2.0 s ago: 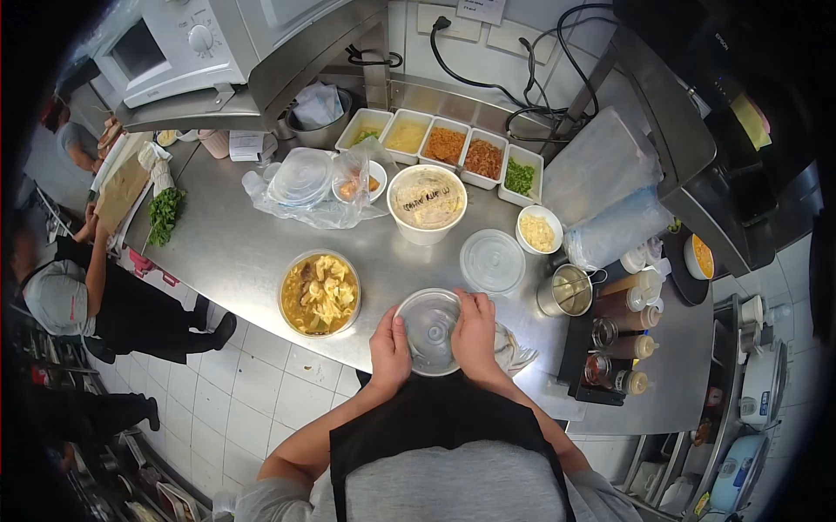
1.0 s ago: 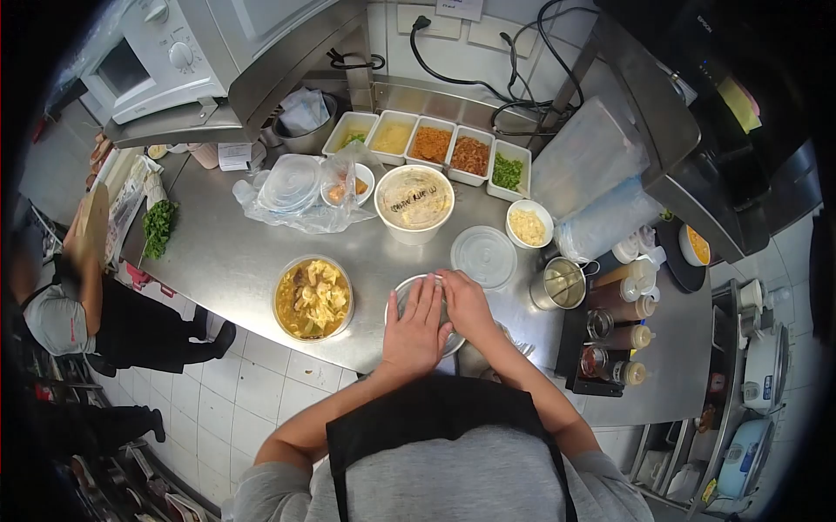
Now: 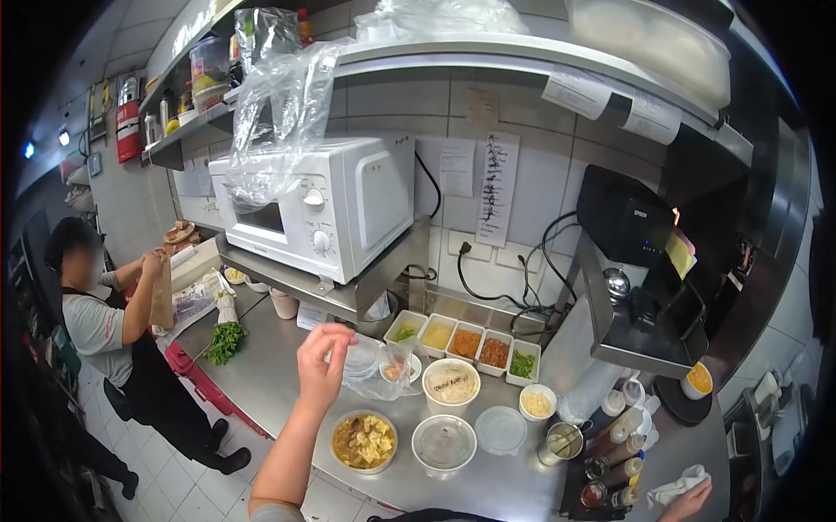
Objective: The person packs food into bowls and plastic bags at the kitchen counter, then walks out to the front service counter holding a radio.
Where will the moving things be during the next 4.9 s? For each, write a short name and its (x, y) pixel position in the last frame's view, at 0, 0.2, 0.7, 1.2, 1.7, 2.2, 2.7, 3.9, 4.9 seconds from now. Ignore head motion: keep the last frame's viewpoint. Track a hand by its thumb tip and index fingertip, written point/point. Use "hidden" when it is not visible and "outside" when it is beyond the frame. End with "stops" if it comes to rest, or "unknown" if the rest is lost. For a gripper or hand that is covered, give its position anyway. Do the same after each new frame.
small clear bowl lid: (444, 442) (444, 442) (444, 442) (444, 442) (444, 442) (444, 442) (444, 442) (444, 442) (465, 437)
clear tub of yellow soup: (363, 441) (363, 441) (363, 441) (363, 441) (363, 441) (363, 441) (363, 441) (370, 438) (384, 463)
large clear round lid: hidden hidden hidden (366, 23) (346, 9) (316, 144) (381, 459) (363, 433) (381, 458)
left hand: (347, 340)/(352, 344) (336, 277)/(341, 279) (338, 61)/(337, 40) (290, 82)/(287, 62) (318, 16)/(317, 15) (254, 163)/(264, 141) (301, 401)/(311, 400) (361, 436)/(350, 410) (362, 434)/(376, 426)
right hand: (704, 481)/(703, 478) (681, 460)/(688, 456) (396, 124)/(379, 92) (371, 42)/outside (361, 12)/(359, 0) (324, 128)/(338, 79) (408, 426)/(403, 419) (368, 429)/(375, 414) (447, 465)/(472, 442)

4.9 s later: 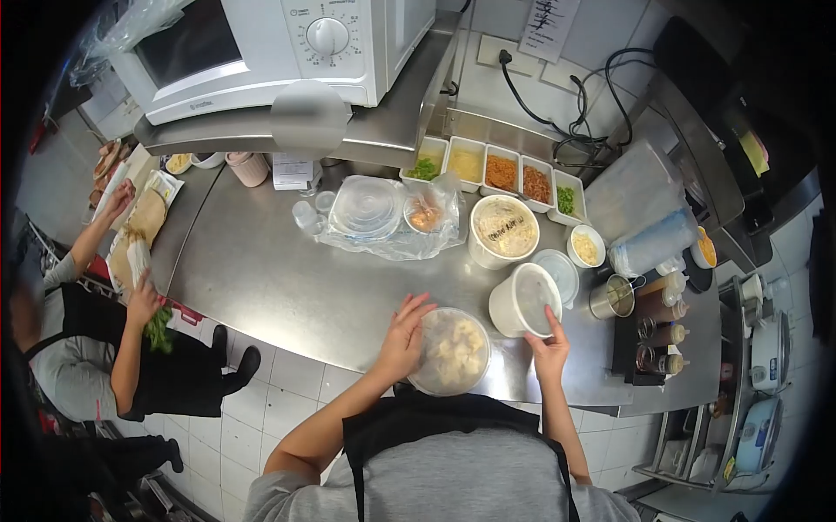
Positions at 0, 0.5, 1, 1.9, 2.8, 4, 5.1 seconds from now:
white paper bowl: (525, 301) (394, 268) (375, 277) stops
small clear bowl lid: (536, 300) (396, 266) (379, 276) stops
clear tub of yellow soup: (449, 351) (507, 362) (540, 357) (549, 352) stops
large clear round lid: (449, 350) (508, 361) (539, 355) (553, 351) stops
left hand: (419, 325)/(435, 308) (483, 336)/(491, 321) (516, 340)/(522, 321) (657, 397)/(658, 399) (655, 380)/(655, 379) (525, 321)/(519, 320) (670, 189)/(675, 185)
right hand: (521, 339)/(545, 307) (415, 308)/(412, 262) (611, 355)/(614, 326) (658, 426)/(655, 426) (630, 453)/(628, 453) (562, 389)/(563, 378) (583, 371)/(585, 373)

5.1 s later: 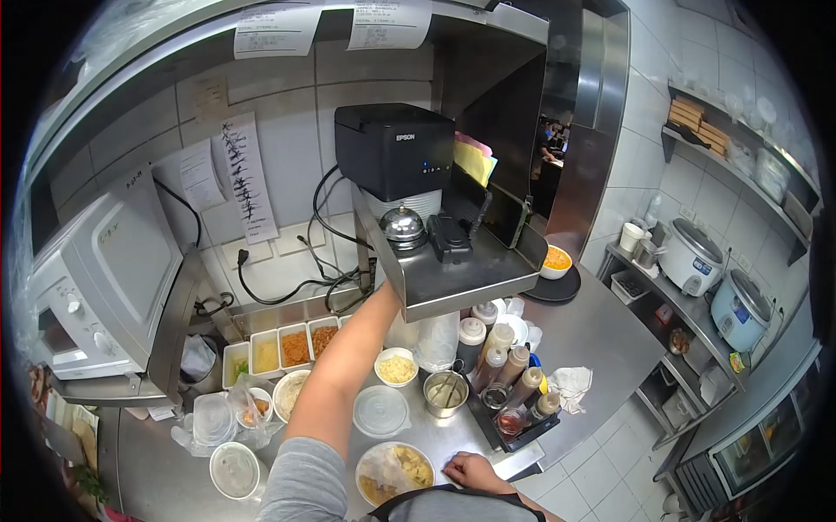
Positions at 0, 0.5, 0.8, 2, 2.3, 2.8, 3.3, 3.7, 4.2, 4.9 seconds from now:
clear tub of yellow soup: (395, 475) (395, 475) (395, 475) (395, 475) (395, 475) (395, 475) (392, 467) (423, 470) (467, 488) (375, 481)
large clear round lid: (395, 474) (395, 474) (395, 474) (395, 474) (395, 474) (395, 474) (390, 465) (423, 468) (468, 486) (376, 477)
clear plastic bag: hidden (360, 234) (291, 290) (332, 465) (321, 473) (321, 488) (316, 505) (307, 497) (314, 493) (310, 509)
left hand: (429, 268)/(435, 258) (344, 234)/(348, 232) (193, 272)/(199, 267) (311, 498)/(306, 494) (310, 510)/(297, 498) outside/(293, 507) outside/(310, 515) outside/(295, 500) (312, 515)/(297, 488) outside/(321, 495)
right hand: (446, 471)/(453, 470) (446, 468)/(450, 468) (432, 405)/(436, 379) (369, 451)/(345, 437) (370, 454)/(354, 452) (379, 476)/(344, 452) (419, 480)/(428, 449) (439, 494)/(457, 480) (459, 519)/(457, 506) (355, 509)/(347, 505)

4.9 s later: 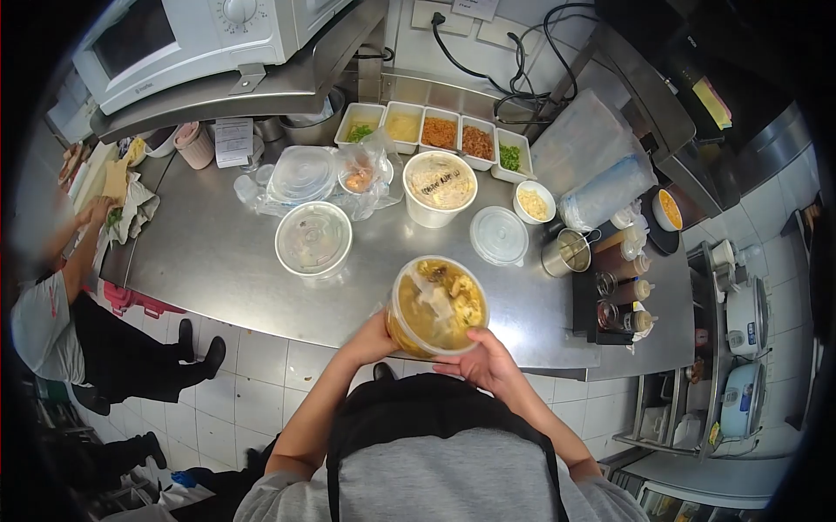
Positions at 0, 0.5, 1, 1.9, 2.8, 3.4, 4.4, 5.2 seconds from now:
clear tub of yellow soup: (436, 308) (417, 298) (494, 307) stops
large clear round lid: (440, 304) (417, 297) (495, 304) stops
clear plastic bag: (392, 313) (415, 329) (419, 320) (419, 280) (527, 299) (527, 305) (518, 291) (518, 291)
left hand: (414, 343)/(412, 300) (389, 334)/(364, 298) (399, 342)/(404, 352) (373, 312)/(352, 303) (536, 329)/(527, 321) (530, 318)/(509, 313) (292, 126)/(286, 119) (298, 141)/(293, 128)
right hand: (471, 331)/(448, 323) (466, 306)/(454, 314) (473, 304)/(474, 312) (486, 258)/(492, 247) (646, 285)/(647, 287) (642, 283)/(645, 284) (646, 335)/(649, 332) (641, 315)/(646, 320)

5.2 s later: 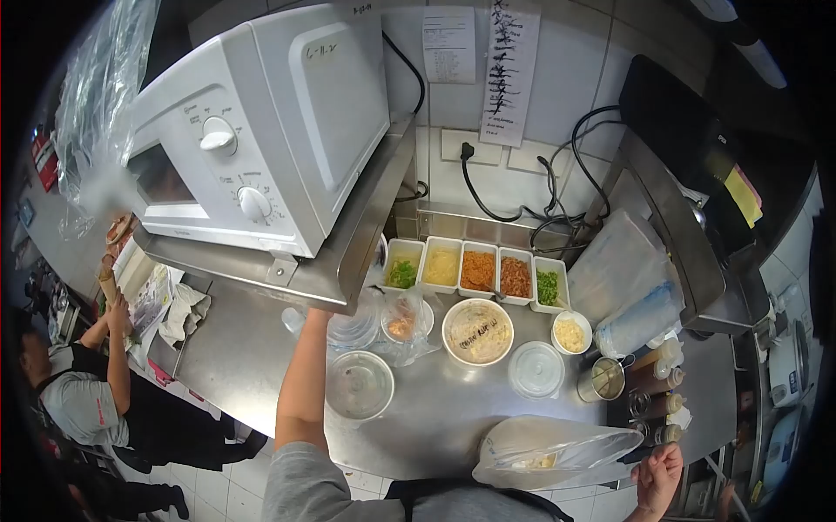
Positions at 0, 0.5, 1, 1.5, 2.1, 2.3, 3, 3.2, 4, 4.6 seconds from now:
black handheld radio: (717, 255) (717, 255) (717, 255) (722, 250) (733, 263) (721, 369) outside outside (191, 500) (137, 509)
left hand: (341, 278)/(336, 265) (333, 276)/(328, 260) (562, 438)/(561, 386) (742, 285)/(740, 251) (758, 298)/(755, 268) (755, 392)/(757, 356) outside outside outside outside
right hand: (656, 457)/(662, 459) (662, 432)/(667, 431) (715, 440)/(715, 438) (739, 430)/(740, 428) (732, 412)/(730, 410) (731, 422)/(732, 420) outside outside (195, 513)/(182, 507) (131, 517)/(127, 509)

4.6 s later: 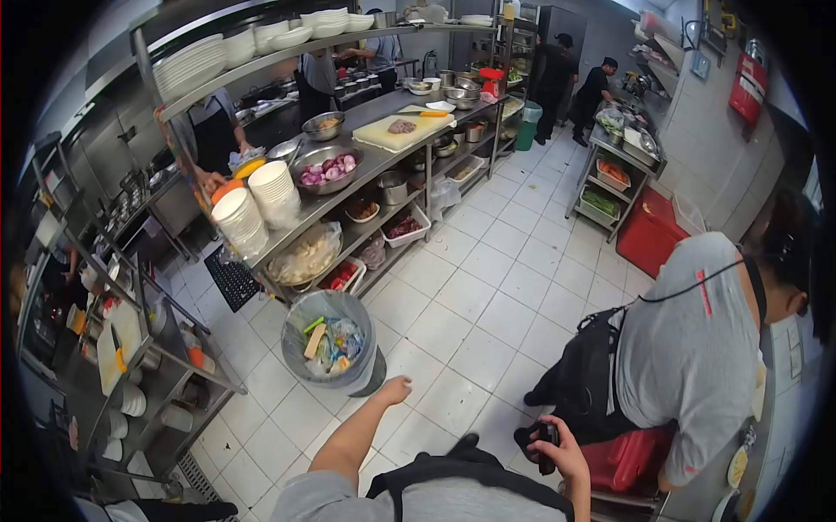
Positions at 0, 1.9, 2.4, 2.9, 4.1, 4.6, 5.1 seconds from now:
black handheld radio: (543, 446) hidden (639, 285) (686, 242) (744, 307) (743, 340) hidden

